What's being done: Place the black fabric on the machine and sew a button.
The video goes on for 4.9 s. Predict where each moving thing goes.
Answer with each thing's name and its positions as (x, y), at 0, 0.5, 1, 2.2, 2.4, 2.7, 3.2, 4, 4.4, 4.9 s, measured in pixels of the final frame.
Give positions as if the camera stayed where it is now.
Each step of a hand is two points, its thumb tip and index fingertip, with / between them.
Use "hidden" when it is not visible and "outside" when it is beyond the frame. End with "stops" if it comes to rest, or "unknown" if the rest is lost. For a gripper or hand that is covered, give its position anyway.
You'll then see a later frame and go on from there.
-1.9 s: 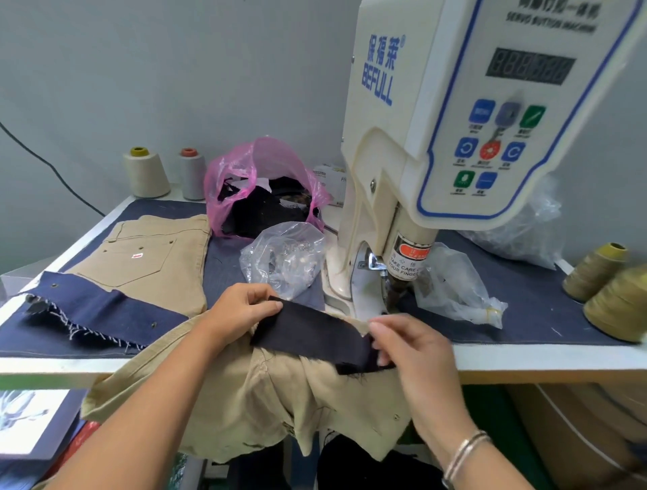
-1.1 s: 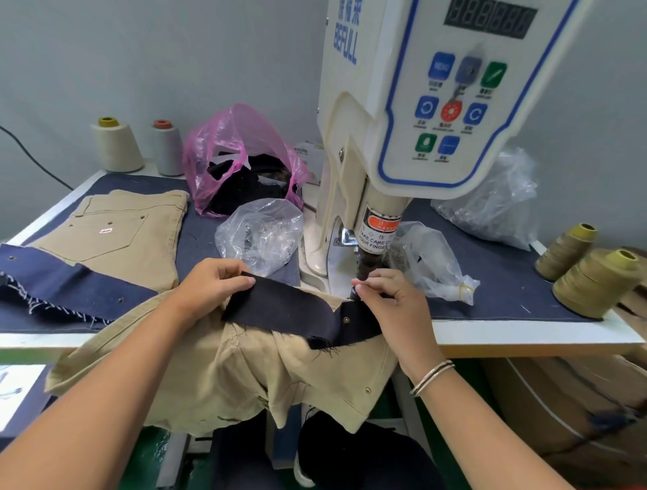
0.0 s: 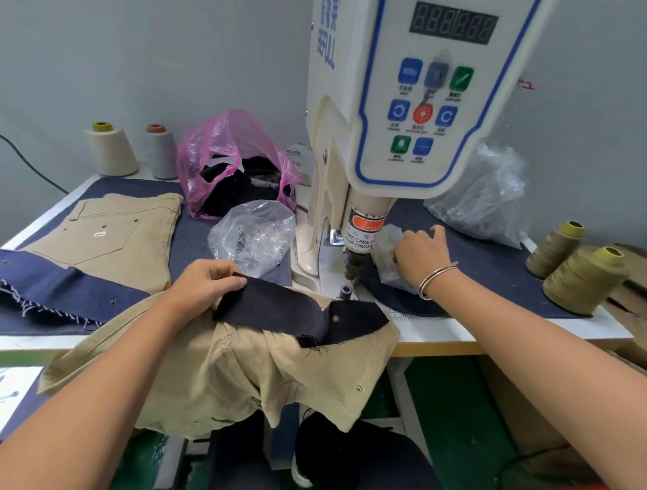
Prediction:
khaki shorts: (253, 366) (253, 365) (255, 364) (253, 366) (253, 366) (251, 367) (254, 366) (282, 381) (305, 365) (341, 362)
long black fabric strip: (297, 313) (297, 313) (295, 312) (292, 315) (292, 315) (290, 316) (291, 316) (341, 313) (336, 302) (385, 295)
left hand: (244, 281)/(243, 290) (246, 282)/(242, 290) (244, 281)/(241, 291) (247, 281)/(242, 289) (243, 281)/(242, 291) (243, 281)/(240, 291) (245, 280)/(242, 290) (290, 285)/(285, 295) (293, 290)/(278, 295) (331, 275)/(326, 284)
right hand: (403, 257)/(399, 256) (404, 252)/(403, 260) (411, 251)/(407, 257) (346, 277)/(345, 285) (347, 278)/(343, 283) (346, 284)/(338, 284) (346, 291)/(339, 279) (372, 307)/(384, 323) (370, 289)/(367, 297) (423, 285)/(409, 291)

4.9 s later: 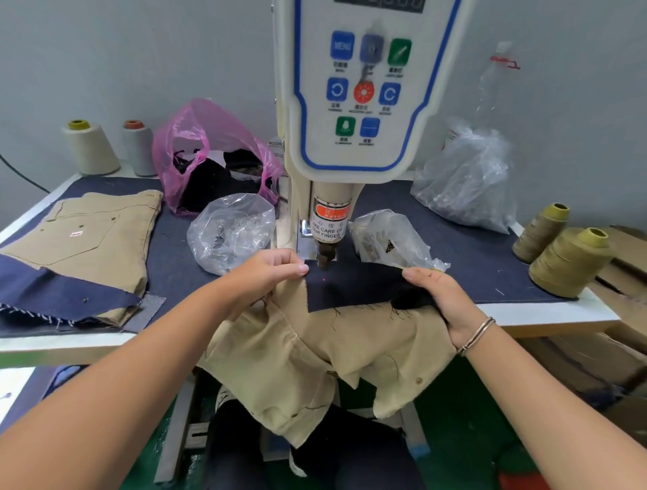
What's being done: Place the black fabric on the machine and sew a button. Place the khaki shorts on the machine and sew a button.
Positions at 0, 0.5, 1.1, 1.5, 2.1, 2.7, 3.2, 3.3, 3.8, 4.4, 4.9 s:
khaki shorts: (318, 354) (315, 358) (313, 356) (307, 357) (308, 357) (304, 358) (279, 376) (277, 382) (357, 365) (274, 356) (265, 350)
long black fabric strip: (362, 285) (356, 286) (348, 284) (339, 285) (338, 287) (338, 290) (340, 316) (344, 336) (404, 278) (384, 321) (350, 332)
left hand: (307, 267)/(302, 276) (306, 272)/(309, 281) (298, 274)/(296, 279) (287, 275)/(283, 278) (280, 277)/(276, 280) (284, 282)/(281, 283) (305, 288)/(305, 292) (325, 288)/(328, 291) (274, 342)/(285, 311) (228, 244)/(233, 252) (239, 264)/(228, 283)
right hand: (401, 273)/(388, 280) (390, 273)/(384, 281) (387, 270)/(394, 286) (379, 276)/(382, 286) (379, 277)/(378, 287) (377, 287)/(386, 295) (338, 290)/(336, 296) (320, 302)/(334, 319) (392, 222)/(357, 230) (385, 289)/(391, 305) (384, 242)/(387, 235)

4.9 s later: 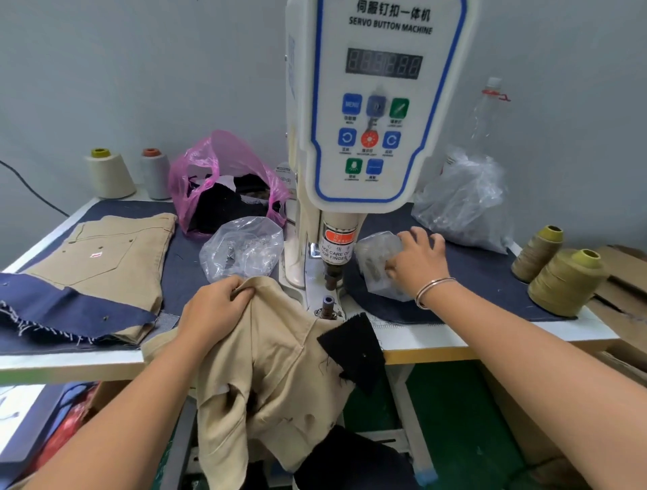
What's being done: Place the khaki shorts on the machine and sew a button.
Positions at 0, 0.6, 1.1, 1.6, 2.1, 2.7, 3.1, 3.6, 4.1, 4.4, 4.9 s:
long black fabric strip: (356, 351) (355, 350) (355, 352) (353, 351) (354, 351) (349, 353) (350, 357) (348, 361) stops
small metal button cap: hidden hidden hidden hidden (358, 277) (336, 293) (331, 292) (330, 289) (331, 289) hidden hidden
right hand: (387, 263)/(389, 255) (393, 263)/(386, 265) (386, 266)/(390, 268) (392, 264)/(394, 266) (362, 281)/(356, 279) (338, 299)/(343, 284) (330, 296)/(339, 282) (330, 292)/(340, 285) (329, 296)/(334, 285) (329, 297)/(336, 286) (331, 290)/(337, 273)

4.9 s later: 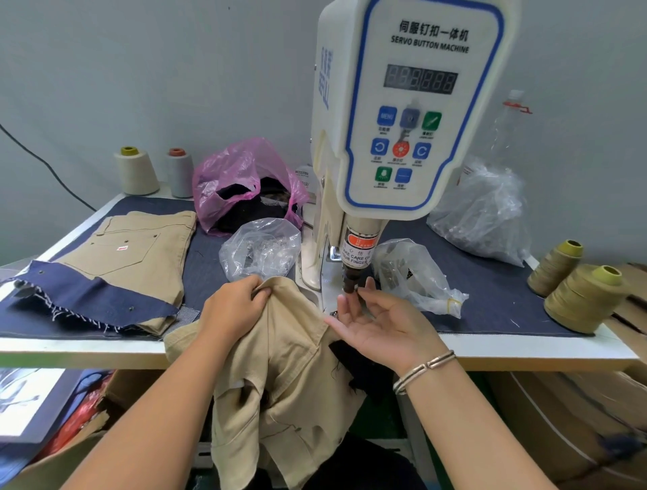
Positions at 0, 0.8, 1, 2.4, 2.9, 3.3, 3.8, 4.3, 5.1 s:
khaki shorts: (283, 374) (273, 383) (272, 381) (271, 363) (272, 368) (275, 368) (283, 364) (284, 369) (279, 364)
long black fabric strip: (362, 369) hidden hidden hidden hidden hidden (369, 379) (370, 383) hidden
small metal button back: hidden hidden hidden hidden hidden (248, 249) (356, 297) (347, 299) (340, 301)
right hand: (350, 293)/(356, 276) (257, 260)/(250, 256) (252, 255)/(248, 253) (253, 254)/(253, 254) (255, 253)/(256, 257) (249, 250)/(249, 254) (359, 301)/(357, 307) (345, 296)/(348, 296) (315, 325)/(312, 334)

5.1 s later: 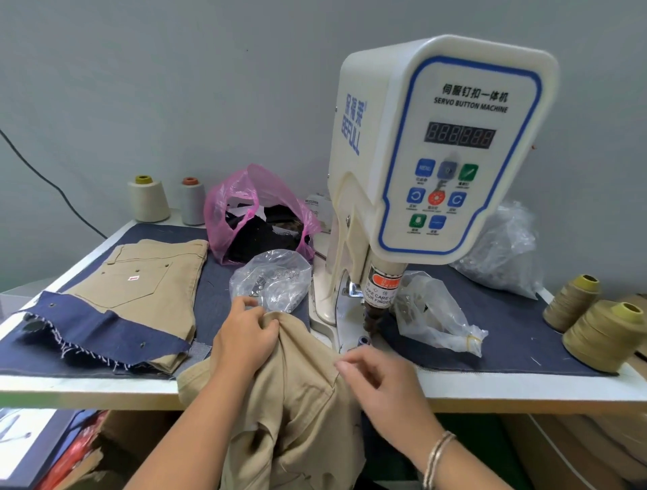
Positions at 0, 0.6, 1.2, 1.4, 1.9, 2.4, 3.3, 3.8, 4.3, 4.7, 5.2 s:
khaki shorts: (293, 404) (285, 388) (291, 383) (293, 385) (285, 398) (262, 425) (293, 429) (350, 433) (345, 425) (345, 422) (352, 423)
long black fabric strip: hidden hidden hidden hidden hidden hidden hidden (465, 464) (450, 453) (448, 446) (458, 445)
short black fabric piece: hidden hidden (255, 239) (256, 241) (232, 254) (271, 367) (317, 351) (345, 349) (337, 347) (339, 344) (348, 350)
left hand: (272, 314)/(265, 331) (271, 314)/(265, 333) (272, 316)/(265, 328) (272, 314)/(268, 326) (272, 314)/(259, 330) (286, 323)/(271, 352) (308, 341)/(309, 339) (334, 346)/(334, 345) (323, 334)/(326, 340) (320, 331)/(323, 335) (322, 342)/(320, 344)
right hand: (337, 367)/(334, 376) (264, 230)/(271, 215) (267, 238)/(271, 228) (271, 229)/(271, 234) (239, 244)/(237, 247) (277, 342)/(288, 351) (357, 384)/(366, 396) (385, 360)/(408, 381) (380, 346)/(373, 335) (379, 338)/(378, 322) (396, 347)/(386, 325)

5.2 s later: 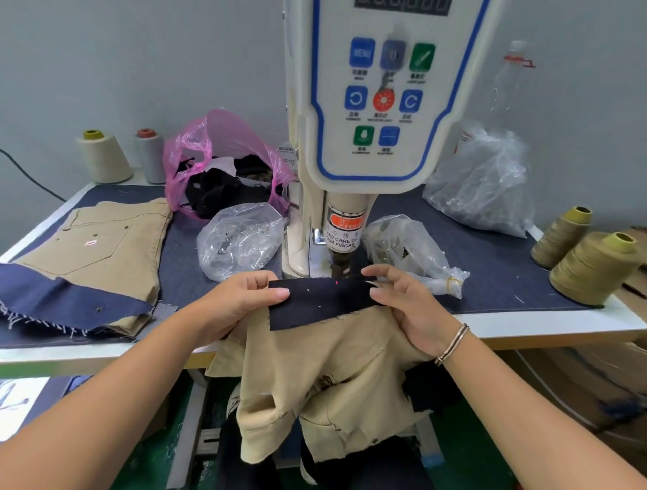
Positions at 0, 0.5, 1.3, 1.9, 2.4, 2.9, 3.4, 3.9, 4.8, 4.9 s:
khaki shorts: (323, 372) (319, 370) (315, 369) (312, 370) (304, 388) (287, 390) (287, 391) (288, 391) (290, 397) (288, 397)
long black fabric strip: (431, 386) (422, 387) (417, 396) (416, 394) (404, 402) (373, 411) stops
short black fabric piece: (318, 301) (314, 299) (301, 295) (301, 294) (308, 315) (307, 325) stops
left hand: (289, 294)/(290, 296) (283, 292)/(283, 297) (268, 283)/(269, 282) (265, 283)/(270, 285) (278, 293)/(275, 297) (280, 296)/(275, 299) stops
right hand: (369, 294)/(359, 273) (363, 289)/(372, 281) (360, 291)/(367, 277) (359, 293)/(368, 278) (392, 282)/(391, 277) (397, 246)/(403, 244) (402, 252)/(400, 257) (396, 243)/(401, 251) (338, 279)/(339, 288) (337, 276)/(336, 286)

